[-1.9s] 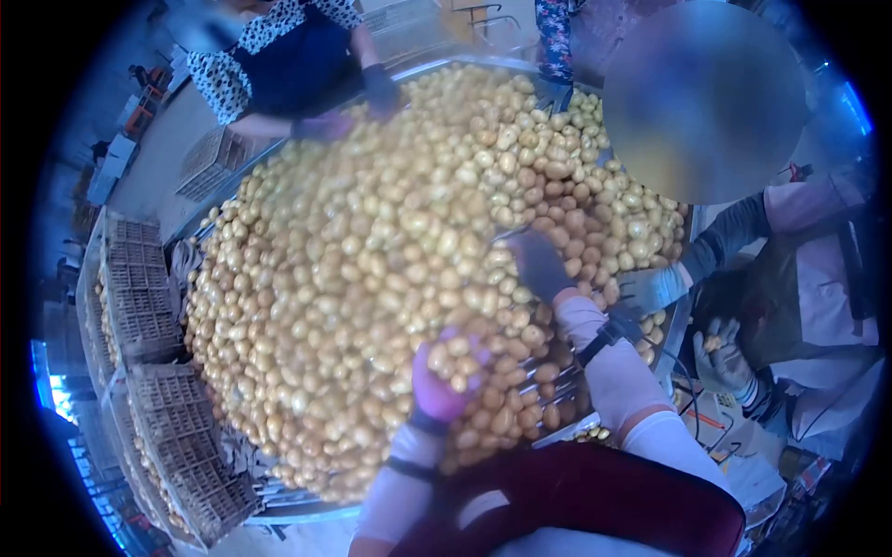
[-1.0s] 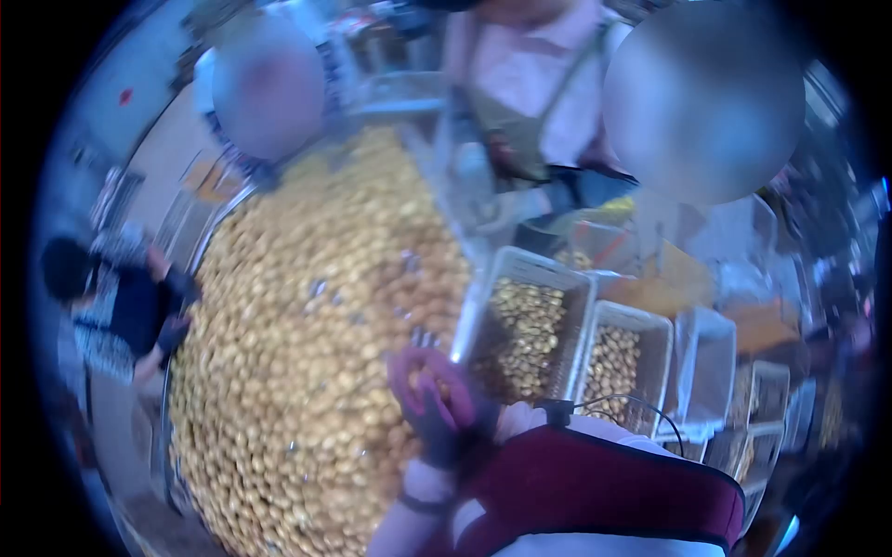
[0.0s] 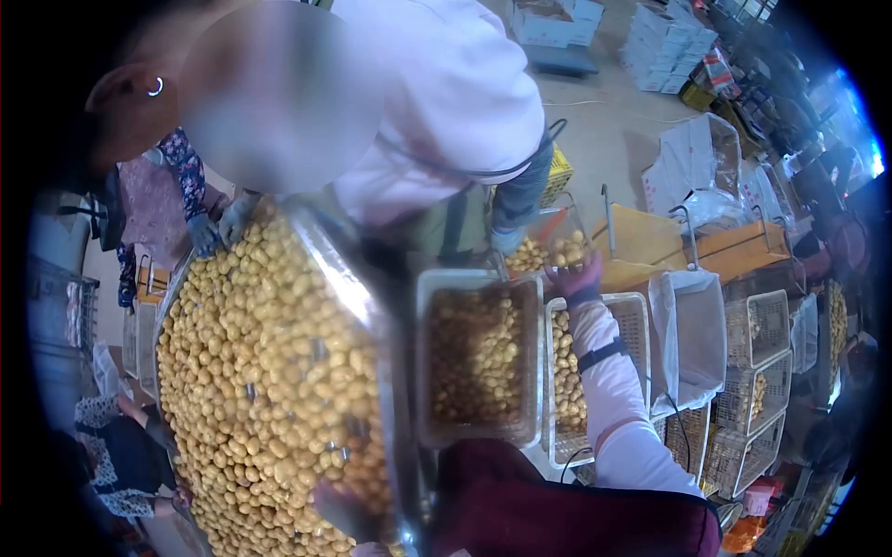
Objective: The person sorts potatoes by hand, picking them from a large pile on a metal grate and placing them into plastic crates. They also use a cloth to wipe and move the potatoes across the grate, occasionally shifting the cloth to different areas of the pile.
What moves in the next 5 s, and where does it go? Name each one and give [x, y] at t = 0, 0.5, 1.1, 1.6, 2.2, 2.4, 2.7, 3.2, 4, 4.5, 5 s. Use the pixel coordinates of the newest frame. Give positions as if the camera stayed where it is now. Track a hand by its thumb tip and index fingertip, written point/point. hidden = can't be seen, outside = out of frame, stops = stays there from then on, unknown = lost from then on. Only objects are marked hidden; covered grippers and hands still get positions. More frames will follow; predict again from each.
left hand: [342, 487]/[321, 480] [342, 485]/[320, 477] [346, 486]/[321, 479] [348, 486]/[321, 477] [348, 513]/[328, 503] [339, 509]/[320, 499] [335, 506]/[314, 496] [340, 505]/[318, 495] [295, 497]/[294, 482] [268, 500]/[274, 483] [283, 508]/[292, 486]
right hand: [578, 250]/[566, 247] [350, 446]/[344, 422] [348, 454]/[337, 427] [350, 455]/[341, 426] [315, 404]/[300, 376] [283, 351]/[268, 328] [263, 339]/[251, 317] [286, 374]/[271, 359] [312, 447]/[303, 444] [280, 472]/[270, 459] [295, 476]/[277, 463]

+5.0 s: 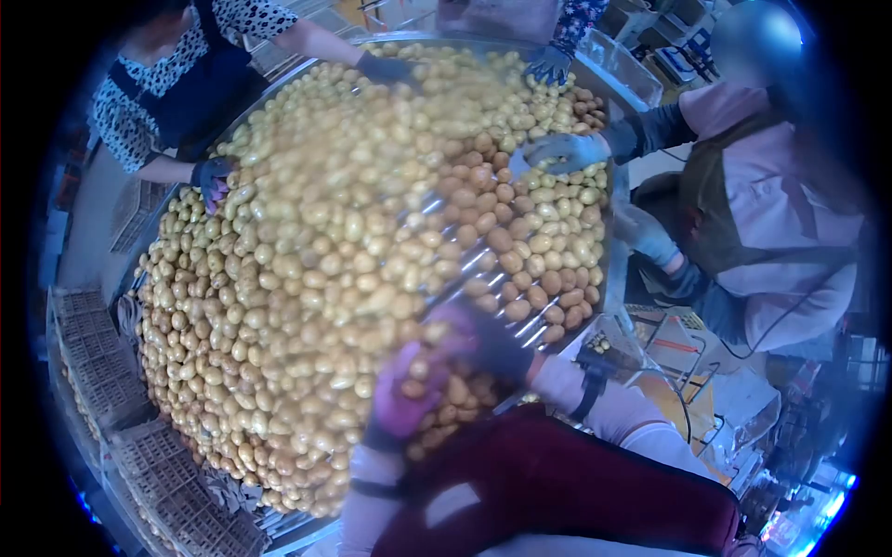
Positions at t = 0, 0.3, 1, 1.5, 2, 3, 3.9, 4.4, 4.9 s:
handful of small potatoes: [415, 377] [409, 402] [372, 407] [366, 414] [368, 418] [366, 421] [362, 421] [359, 428] [426, 401]
left hand: [409, 366]/[433, 347] [386, 382]/[409, 374] [347, 389]/[363, 401] [342, 397]/[365, 397] [339, 401]/[357, 389] [338, 412]/[358, 393] [338, 400]/[353, 394] [338, 418]/[351, 394] [436, 398]/[417, 375]
right hand: [446, 340]/[438, 309] [480, 347]/[474, 319] [391, 353]/[377, 325] [482, 249]/[483, 211] [510, 323]/[505, 310] [490, 342]/[498, 330] [463, 282]/[465, 255] [394, 369]/[386, 359] [436, 371]/[402, 374]

